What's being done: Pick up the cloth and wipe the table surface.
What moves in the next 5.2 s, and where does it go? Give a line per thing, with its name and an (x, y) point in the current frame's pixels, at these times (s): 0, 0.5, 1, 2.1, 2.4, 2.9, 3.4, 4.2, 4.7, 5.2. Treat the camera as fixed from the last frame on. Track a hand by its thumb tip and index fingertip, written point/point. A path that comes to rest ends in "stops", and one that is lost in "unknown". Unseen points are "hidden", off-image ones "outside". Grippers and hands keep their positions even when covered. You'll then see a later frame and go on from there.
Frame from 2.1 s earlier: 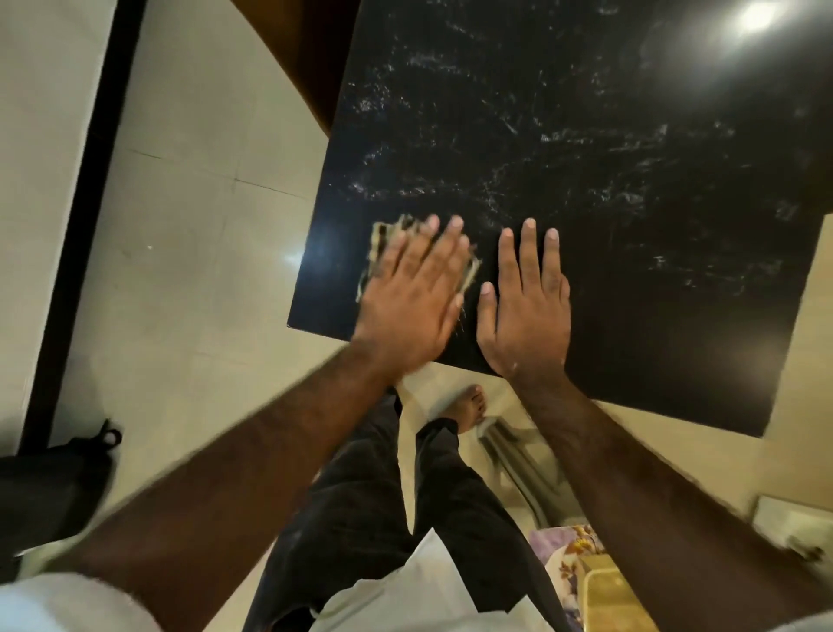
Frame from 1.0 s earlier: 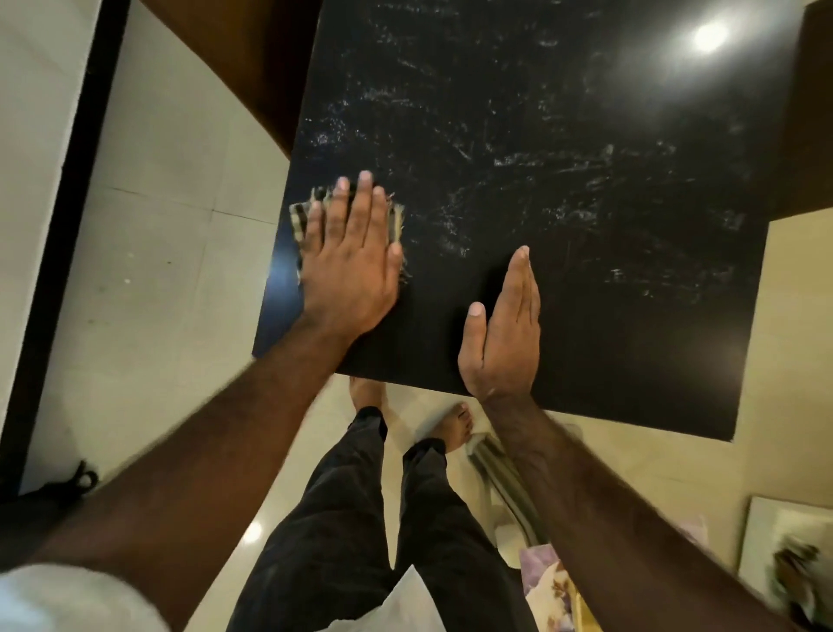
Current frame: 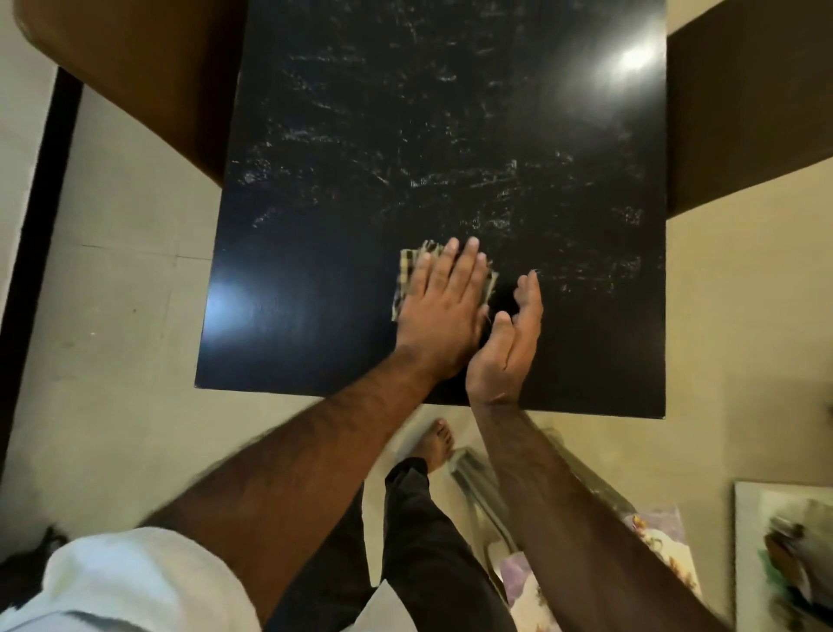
frayed checkered cloth: (444, 287) (459, 301) (535, 282) (650, 279) (578, 270) (547, 246) (535, 254) (393, 214) (389, 222) (328, 225)
left hand: (486, 303)/(476, 252) (384, 287)/(366, 238) (403, 285)/(383, 236) (452, 282)/(437, 233) (453, 283)/(437, 234) (448, 285)/(434, 234) (364, 277)/(339, 223) (322, 274)/(302, 220) (301, 291)/(275, 236) (347, 253)/(329, 192)
right hand: (502, 316)/(529, 282) (409, 311)/(444, 261) (489, 287)/(527, 249) (608, 275)/(653, 250) (528, 276)/(567, 233) (499, 244)/(542, 211) (493, 252)/(536, 222) (347, 221)/(378, 178) (345, 227)/(384, 190) (412, 230)/(440, 200)

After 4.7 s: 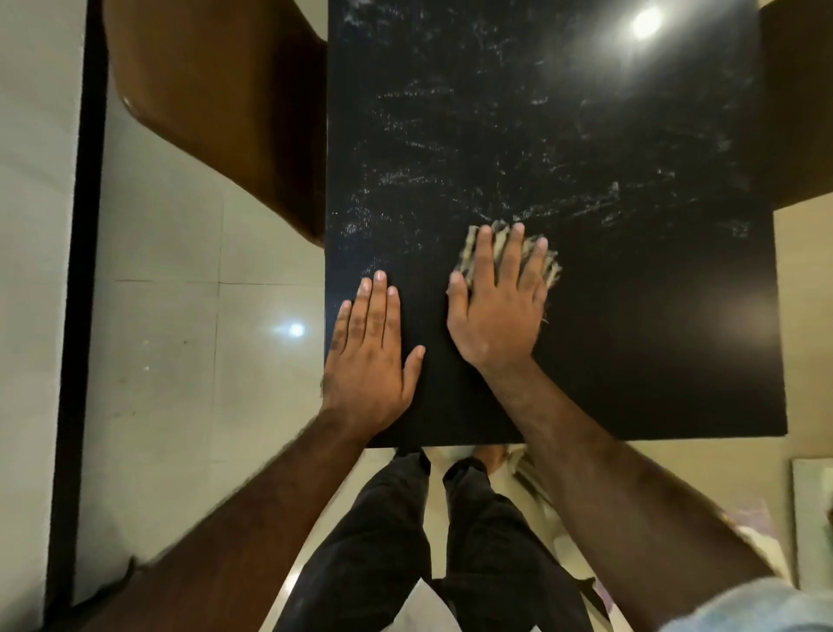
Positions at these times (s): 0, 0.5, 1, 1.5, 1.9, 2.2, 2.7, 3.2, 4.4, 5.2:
frayed checkered cloth: (505, 266) (447, 276) (366, 249) (366, 274) (435, 246) (366, 267) (404, 276) (446, 231) (544, 248) (511, 245)
left hand: (417, 343)/(383, 288) (468, 303)/(445, 242) (400, 253)/(373, 202) (401, 285)/(379, 230) (470, 259)/(455, 203) (397, 270)/(367, 220) (434, 287)/(413, 233) (485, 235)/(459, 186) (442, 279)/(411, 233) (464, 284)/(436, 236)
right hand: (460, 275)/(494, 231) (531, 273)/(553, 237) (530, 275)/(554, 242) (500, 285)/(526, 235) (503, 285)/(524, 235) (501, 285)/(524, 235) (504, 287)/(522, 236) (528, 281)/(567, 233) (503, 277)/(529, 221) (485, 280)/(491, 225)

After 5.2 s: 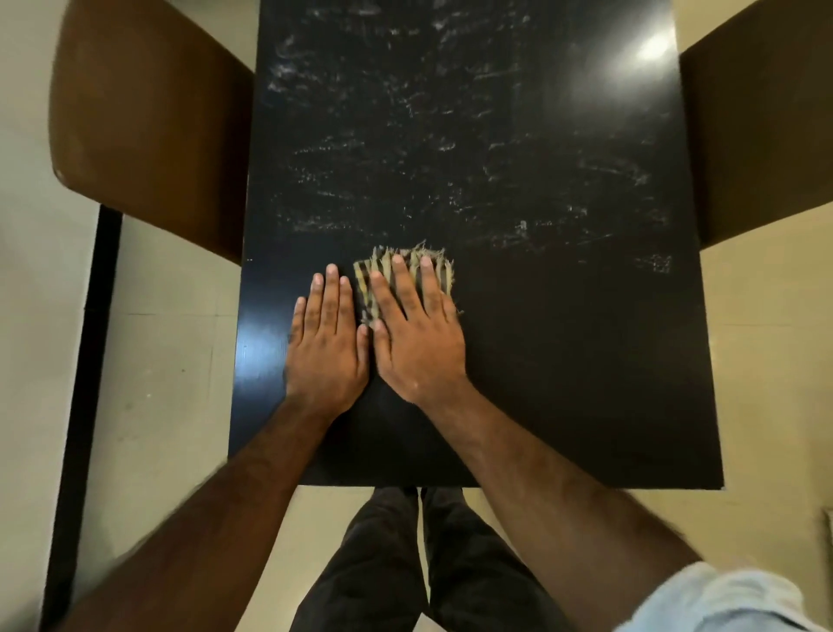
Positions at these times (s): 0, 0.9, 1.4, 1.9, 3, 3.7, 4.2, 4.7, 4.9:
frayed checkered cloth: (405, 287) (601, 292) (647, 315) (640, 298) (539, 264) (494, 274) (410, 264) (367, 237) (368, 241)
left hand: (362, 324)/(337, 278) (454, 321)/(438, 270) (474, 308)/(454, 258) (474, 308)/(454, 258) (467, 313)/(449, 256) (394, 308)/(368, 255) (372, 315)/(336, 258) (348, 321)/(305, 261) (359, 306)/(322, 246)
right hand: (378, 321)/(384, 268) (560, 312)/(593, 268) (599, 330)/(643, 289) (592, 315)/(636, 269) (497, 287)/(531, 236) (456, 303)/(485, 249) (378, 295)/(396, 240) (330, 265)/(349, 212) (403, 243)/(421, 195)

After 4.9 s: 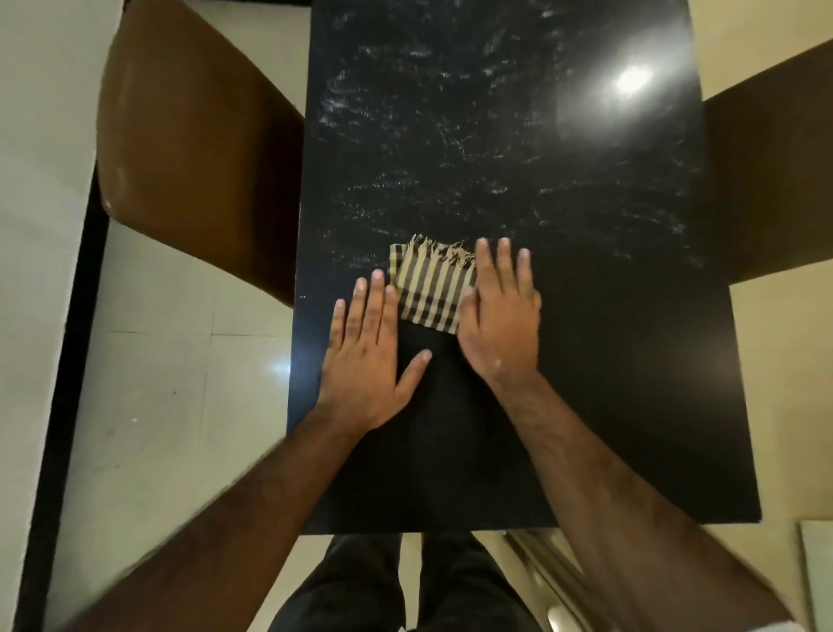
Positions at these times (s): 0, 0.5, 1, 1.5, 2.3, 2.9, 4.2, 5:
frayed checkered cloth: (433, 284) (458, 292) (396, 254) (358, 242) (440, 264) (528, 282) (706, 258) (610, 280)
left hand: (424, 349)/(384, 287) (484, 318)/(466, 267) (422, 266)/(395, 219) (387, 246)/(353, 204) (470, 275)/(441, 229) (416, 300)/(390, 256) (432, 298)/(399, 255) (540, 299)/(522, 251)
right hand: (471, 288)/(487, 241) (518, 282)/(549, 250) (515, 282)/(547, 251) (508, 284)/(537, 254) (525, 283)/(559, 250) (496, 308)/(525, 261) (664, 266)/(705, 240) (572, 311)/(596, 258)

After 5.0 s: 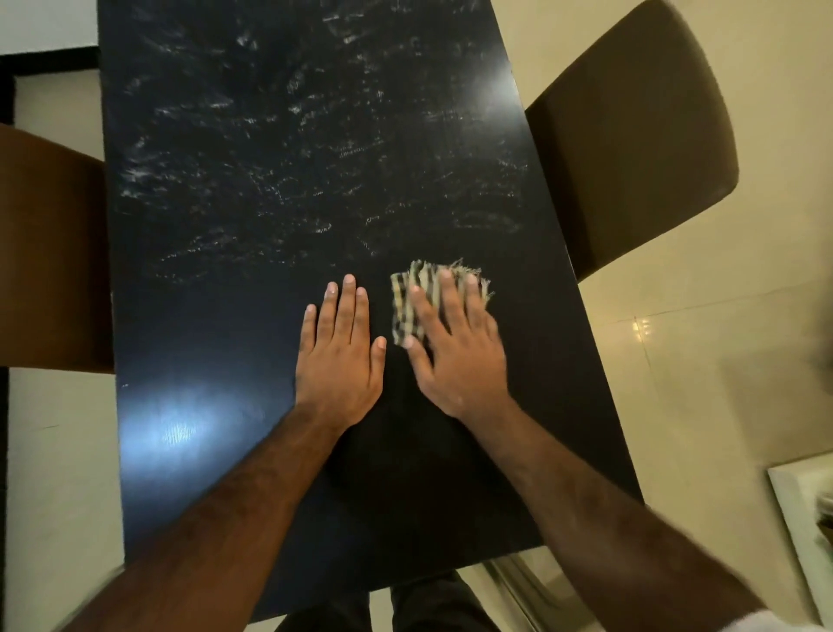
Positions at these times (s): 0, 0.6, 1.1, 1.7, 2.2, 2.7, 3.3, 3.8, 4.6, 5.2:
frayed checkered cloth: (440, 302) (368, 285) (248, 300) (243, 319) (208, 501) outside outside outside outside outside
left hand: (377, 336)/(353, 289) (286, 378)/(247, 331) (246, 401)/(183, 347) (253, 414)/(176, 346) (153, 543)/(85, 468) outside outside outside outside outside
right hand: (410, 341)/(424, 283) (337, 321)/(348, 267) (216, 343)/(224, 286) (250, 374)/(229, 320) (226, 518)/(221, 495) outside outside outside outside outside

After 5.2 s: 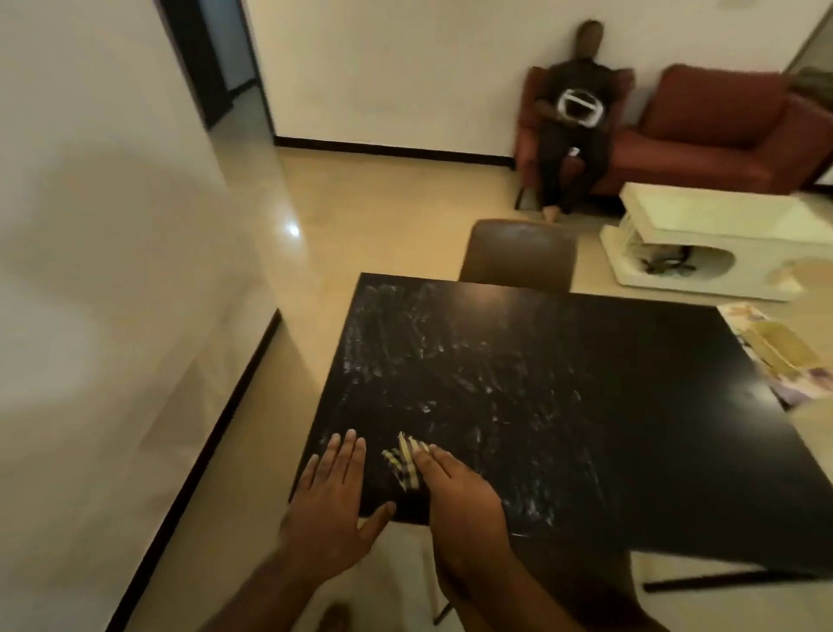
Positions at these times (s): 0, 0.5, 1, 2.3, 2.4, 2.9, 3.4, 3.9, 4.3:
frayed checkered cloth: (405, 463) (487, 436) (591, 451) (596, 492) (616, 471) (593, 460) (582, 430) (567, 407) (557, 363)
left hand: (393, 496)/(356, 434) (464, 442)/(461, 388) (504, 444)/(504, 398) (506, 440)/(513, 404) (506, 439)/(513, 405) (504, 436)/(514, 404) (509, 410)/(510, 378) (520, 377)/(523, 350) (518, 377)/(522, 351)
right hand: (405, 517)/(410, 457) (497, 455)/(502, 429) (585, 475)/(596, 454) (569, 471)/(607, 470) (591, 449)/(626, 449) (568, 445)/(600, 437) (558, 419)/(586, 407) (543, 403)/(565, 385) (536, 357)/(554, 345)

